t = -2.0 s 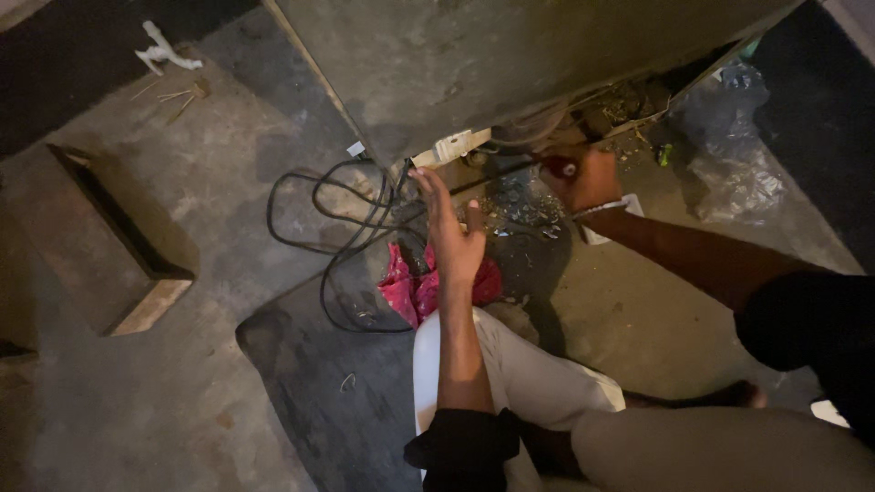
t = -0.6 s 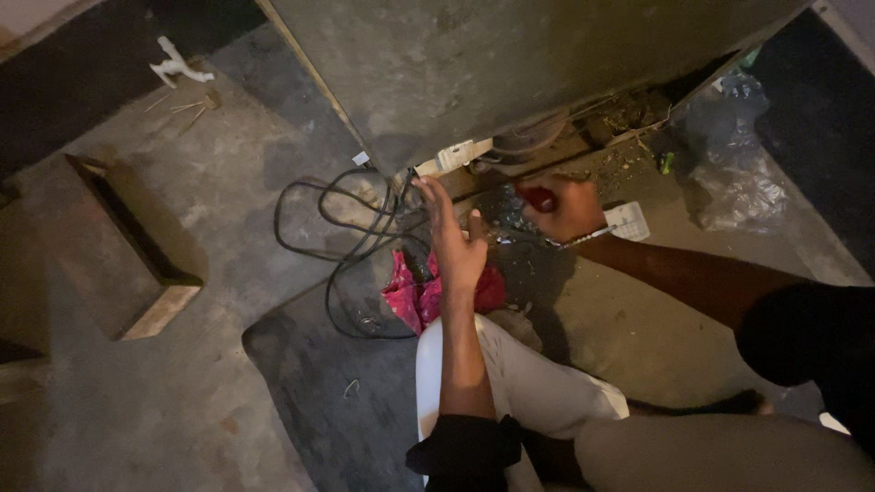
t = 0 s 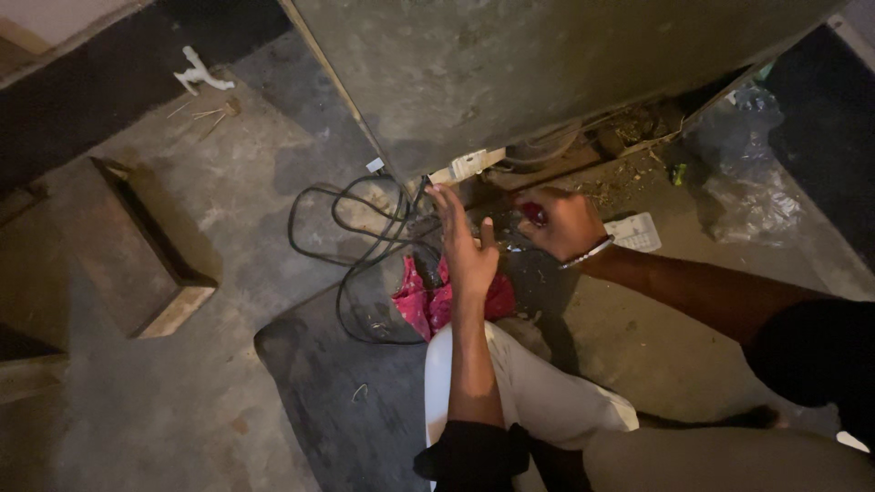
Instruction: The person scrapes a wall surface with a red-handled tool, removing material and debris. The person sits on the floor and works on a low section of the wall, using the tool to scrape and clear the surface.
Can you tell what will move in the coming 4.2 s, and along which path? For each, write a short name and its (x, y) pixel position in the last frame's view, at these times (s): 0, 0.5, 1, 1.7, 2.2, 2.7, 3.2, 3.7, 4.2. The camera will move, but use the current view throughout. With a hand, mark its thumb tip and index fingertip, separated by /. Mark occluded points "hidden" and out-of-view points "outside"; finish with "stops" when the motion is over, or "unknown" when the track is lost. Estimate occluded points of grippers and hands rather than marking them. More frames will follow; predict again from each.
red-handled screwdriver: (528, 210) (521, 200) hidden hidden (510, 158) hidden hidden hidden (542, 225)
left hand: (488, 219)/(437, 182) (490, 216)/(439, 183) (488, 221)/(438, 183) (491, 224)/(433, 185) (475, 229)/(481, 196) (483, 198)/(486, 195) (478, 191)/(512, 161) (491, 179)/(518, 149) (488, 180)/(515, 148)
right hand: (525, 226)/(521, 201) (526, 224)/(538, 229) (522, 215)/(524, 210) (521, 214)/(525, 208) (508, 204)/(515, 197) (502, 195)/(507, 188) (505, 199)/(511, 195) (523, 201)/(527, 197) (541, 234)/(538, 220)

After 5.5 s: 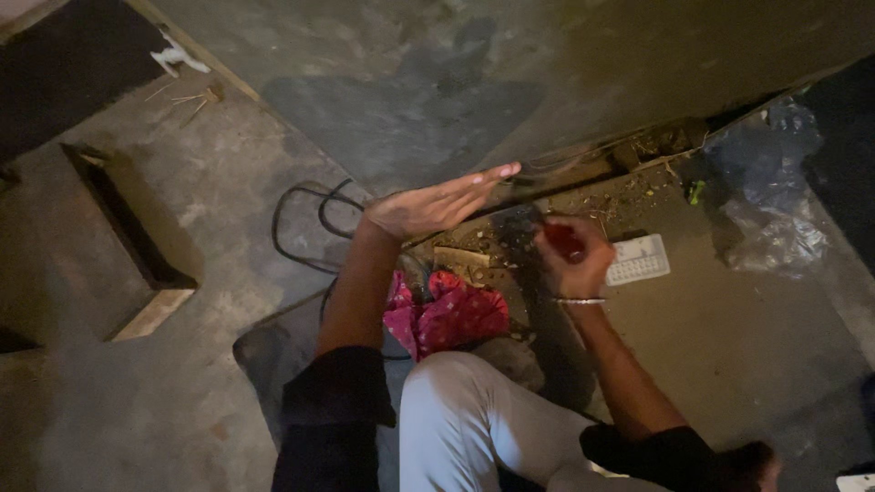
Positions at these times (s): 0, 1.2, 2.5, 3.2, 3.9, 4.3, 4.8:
red-handled screwdriver: (552, 232) (544, 237) (530, 241) (566, 200) (563, 197) (555, 194) (580, 188)
right hand: (536, 237)/(548, 220) (528, 238)/(542, 226) (517, 242)/(530, 228) (562, 210)/(585, 194) (564, 194)/(617, 193) (558, 188)/(607, 185) (571, 188)/(620, 182)

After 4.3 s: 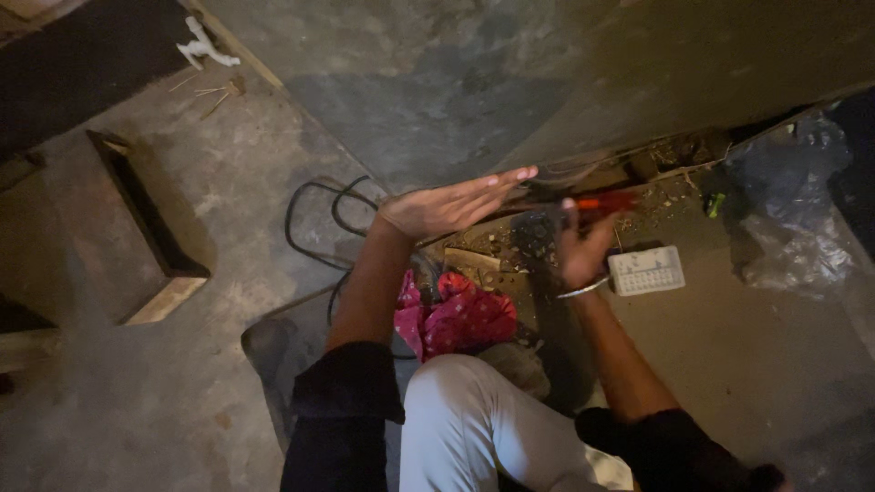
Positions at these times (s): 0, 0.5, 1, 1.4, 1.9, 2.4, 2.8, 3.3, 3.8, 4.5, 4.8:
red-handled screwdriver: (569, 204) (595, 199) (572, 208) (574, 209) (566, 212) (578, 204) (565, 210) (569, 211) (585, 192) (511, 222) (553, 217)
right hand: (572, 198)/(621, 197) (585, 198)/(635, 195) (578, 200)/(630, 197) (570, 209)/(620, 213) (569, 208)/(608, 201) (574, 208)/(622, 210) (570, 206)/(623, 207) (572, 213)/(610, 211) (583, 200)/(597, 189) (512, 240)/(516, 213) (550, 228)/(559, 202)

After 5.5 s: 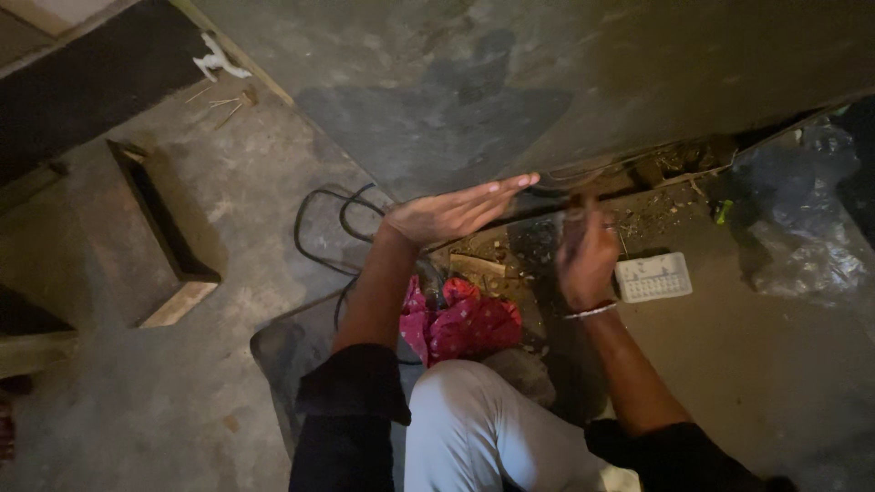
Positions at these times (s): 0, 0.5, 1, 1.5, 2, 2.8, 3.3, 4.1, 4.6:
red-handled screwdriver: (574, 219) (557, 225) (548, 219) (551, 221) (534, 227) (547, 234) (545, 246) (513, 246) (513, 244)
right hand: (563, 238)/(580, 199) (550, 234)/(560, 224) (546, 227)/(568, 219) (543, 225)/(564, 217) (533, 234)/(550, 226) (537, 237)/(561, 230) (535, 247)/(559, 237) (521, 280)/(531, 283) (521, 278)/(523, 270)

